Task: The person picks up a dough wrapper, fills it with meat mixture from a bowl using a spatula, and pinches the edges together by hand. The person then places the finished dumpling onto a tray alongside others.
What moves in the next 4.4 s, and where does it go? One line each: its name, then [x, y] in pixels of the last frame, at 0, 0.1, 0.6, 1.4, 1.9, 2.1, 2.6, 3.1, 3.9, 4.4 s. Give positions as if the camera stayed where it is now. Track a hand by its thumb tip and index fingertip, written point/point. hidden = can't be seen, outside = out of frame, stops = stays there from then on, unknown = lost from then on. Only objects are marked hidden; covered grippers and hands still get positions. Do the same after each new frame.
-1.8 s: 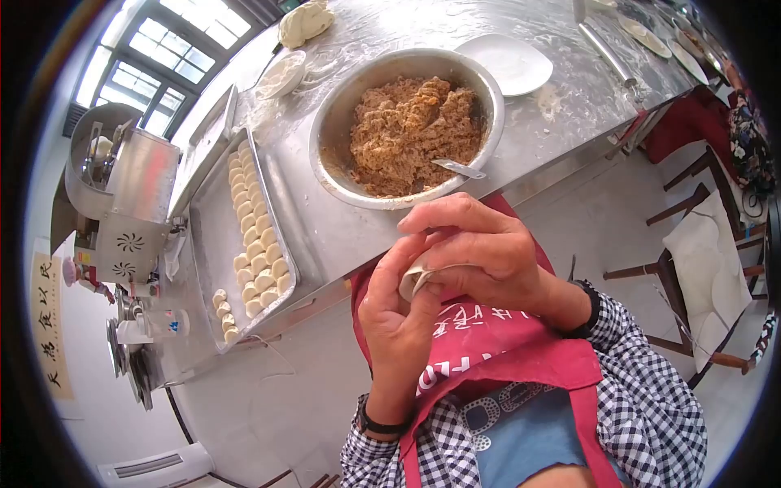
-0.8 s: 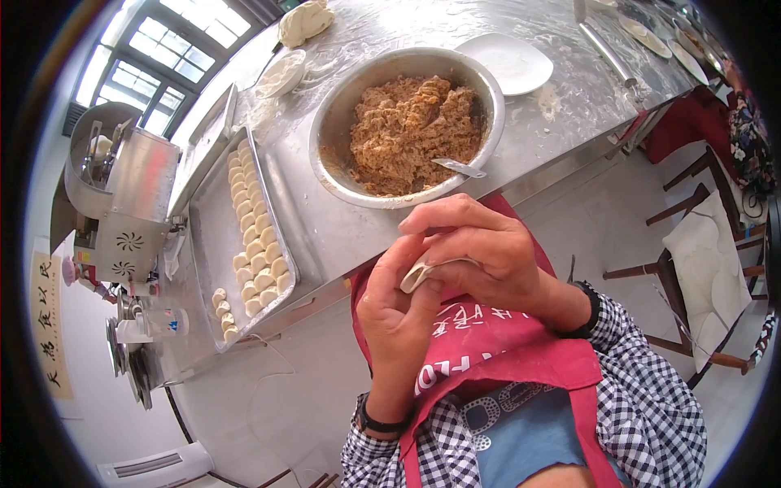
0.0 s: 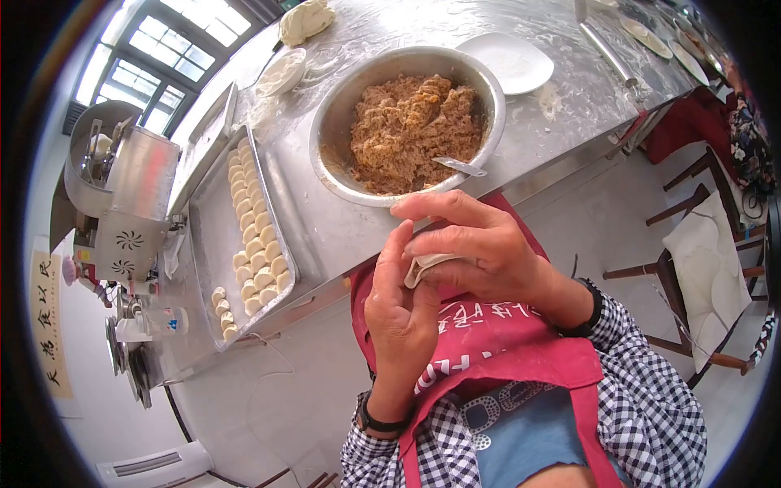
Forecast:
white crescent dumpling: [423, 267] [420, 268] [417, 261] [423, 265] [429, 262] [430, 262] [439, 271] [449, 268] [464, 288] [471, 295]
left hand: [432, 269]/[406, 226] [434, 268]/[403, 225] [418, 265]/[409, 232] [425, 271]/[400, 226] [413, 265]/[424, 230] [406, 260]/[432, 230] [411, 262]/[434, 241] [401, 257]/[439, 238] [454, 277]/[446, 238] [459, 287]/[450, 242]
right hand: [427, 260]/[423, 249] [429, 263]/[426, 254] [425, 265]/[429, 247] [429, 266]/[428, 255] [426, 266]/[429, 251] [430, 267]/[432, 252] [432, 284]/[424, 269] [436, 281]/[437, 266] [438, 280]/[443, 268] [443, 286]/[448, 278]

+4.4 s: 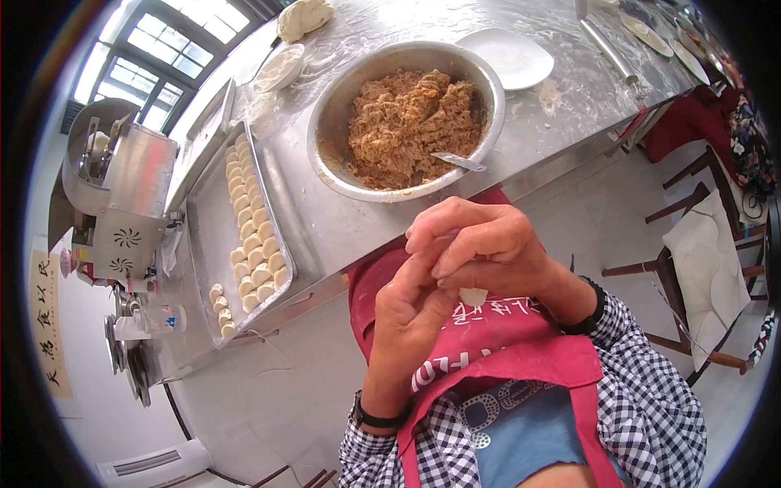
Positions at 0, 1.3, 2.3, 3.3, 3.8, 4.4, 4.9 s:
white crescent dumpling: [470, 292] [450, 274] [432, 270] [430, 268] [427, 275] stops
left hand: [457, 282]/[449, 237] [454, 283]/[446, 240] [414, 264]/[437, 230] [404, 264]/[425, 228] [402, 262]/[421, 228] [398, 263]/[420, 232] [403, 258]/[422, 224]
right hand: [441, 282]/[446, 274] [444, 290]/[446, 273] [437, 260]/[436, 252] [436, 280]/[436, 255] [433, 290]/[437, 264] [433, 292]/[434, 265] [433, 271]/[429, 261]

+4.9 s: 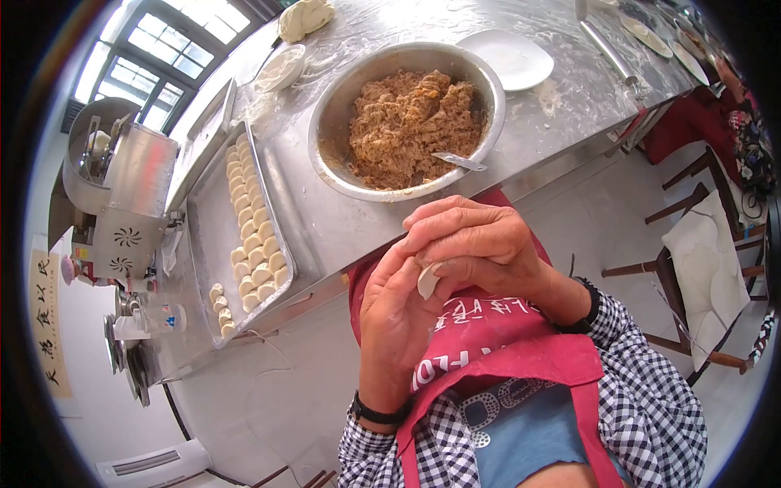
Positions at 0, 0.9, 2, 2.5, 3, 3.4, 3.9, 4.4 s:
white crescent dumpling: [428, 279] [422, 282] [420, 276] [412, 284] [412, 284] [411, 285] [414, 283] [425, 276]
left hand: [404, 257]/[424, 223] [397, 255]/[420, 224] [387, 260]/[409, 228] [378, 261]/[406, 231] [383, 256]/[408, 229] [384, 258]/[409, 231] [376, 262]/[418, 245] [379, 258]/[431, 238]
right hand: [434, 269]/[430, 259] [422, 276]/[417, 250] [420, 285]/[408, 250] [422, 283]/[411, 263] [419, 284]/[409, 262] [416, 288]/[407, 263] [420, 291]/[420, 280] [426, 292]/[430, 281]

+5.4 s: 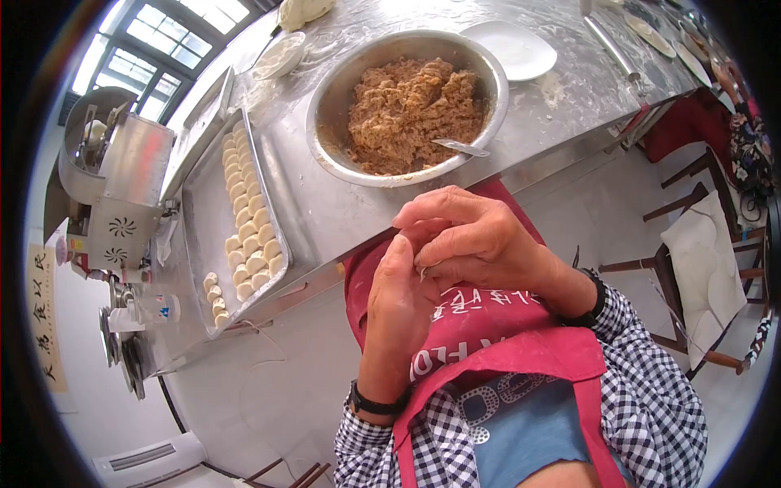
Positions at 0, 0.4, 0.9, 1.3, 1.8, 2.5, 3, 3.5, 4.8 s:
white crescent dumpling: [432, 266] [449, 269] [453, 267] [455, 265] [455, 264] [440, 253] [428, 256] [432, 250] [428, 257]
left hand: [392, 234]/[439, 214] [395, 233]/[439, 212] [397, 235]/[446, 221] [396, 236]/[448, 224] [396, 237]/[443, 222] [387, 235]/[443, 220] [397, 239]/[442, 215] [405, 245]/[433, 217] [395, 248]/[419, 217]
right hand: [430, 274]/[434, 258] [429, 266]/[430, 258] [432, 254]/[432, 248] [432, 256]/[430, 252] [427, 257]/[429, 249] [428, 258]/[424, 248] [432, 257]/[428, 247] [428, 248]/[430, 235] [429, 261]/[429, 247]

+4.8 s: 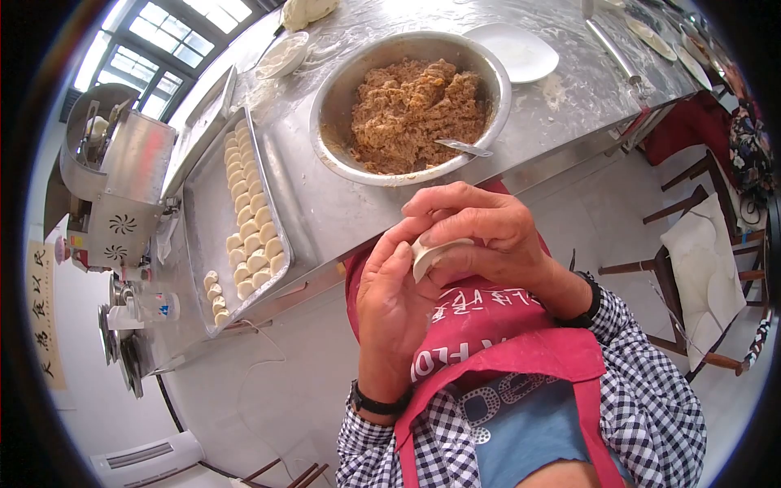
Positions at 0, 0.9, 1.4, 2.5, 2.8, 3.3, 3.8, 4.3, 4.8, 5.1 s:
white crescent dumpling: [432, 255] [421, 266] [414, 274] [406, 278] [416, 271] [426, 261] [424, 259] [422, 258] [420, 256] [396, 245]
left hand: [399, 246]/[423, 215] [375, 242]/[408, 219] [374, 245]/[409, 230] [365, 245]/[406, 221] [363, 244]/[407, 228] [369, 240]/[434, 222] [392, 236]/[447, 219] [396, 232]/[448, 220] [379, 223]/[428, 201] [358, 217]/[400, 193]
right hand: [433, 259]/[433, 245] [417, 292]/[407, 243] [412, 293]/[406, 253] [399, 304]/[387, 247] [402, 275]/[397, 249] [428, 280]/[429, 269] [432, 279]/[440, 269] [436, 280]/[440, 267] [431, 260]/[426, 245] [403, 235]/[395, 221]

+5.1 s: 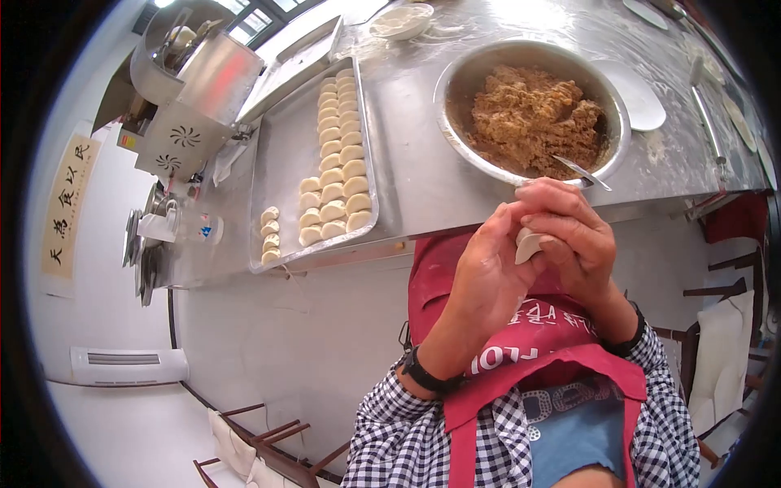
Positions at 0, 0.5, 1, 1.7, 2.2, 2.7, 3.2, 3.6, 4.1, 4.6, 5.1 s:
white crescent dumpling: [528, 244] [447, 216] [268, 208] [303, 168] [312, 171] stops
left hand: [500, 205]/[541, 197] [424, 197]/[454, 176] [261, 205]/[262, 194] [299, 166]/[302, 160] [306, 172]/[312, 163] [294, 176]/[294, 172] [304, 184]/[299, 176] [300, 173]/[296, 167] [302, 173]/[306, 168] [304, 176]/[306, 173] [307, 163]/[310, 154]
right hand: [536, 237]/[534, 221] [451, 200]/[446, 182] [428, 219]/[421, 205] [436, 206]/[428, 196] [434, 204]/[427, 196] [434, 204]/[427, 196] [436, 203]/[428, 197] [435, 207]/[427, 199] [433, 204]/[428, 198] [436, 207]/[432, 201] [442, 218]/[444, 217]

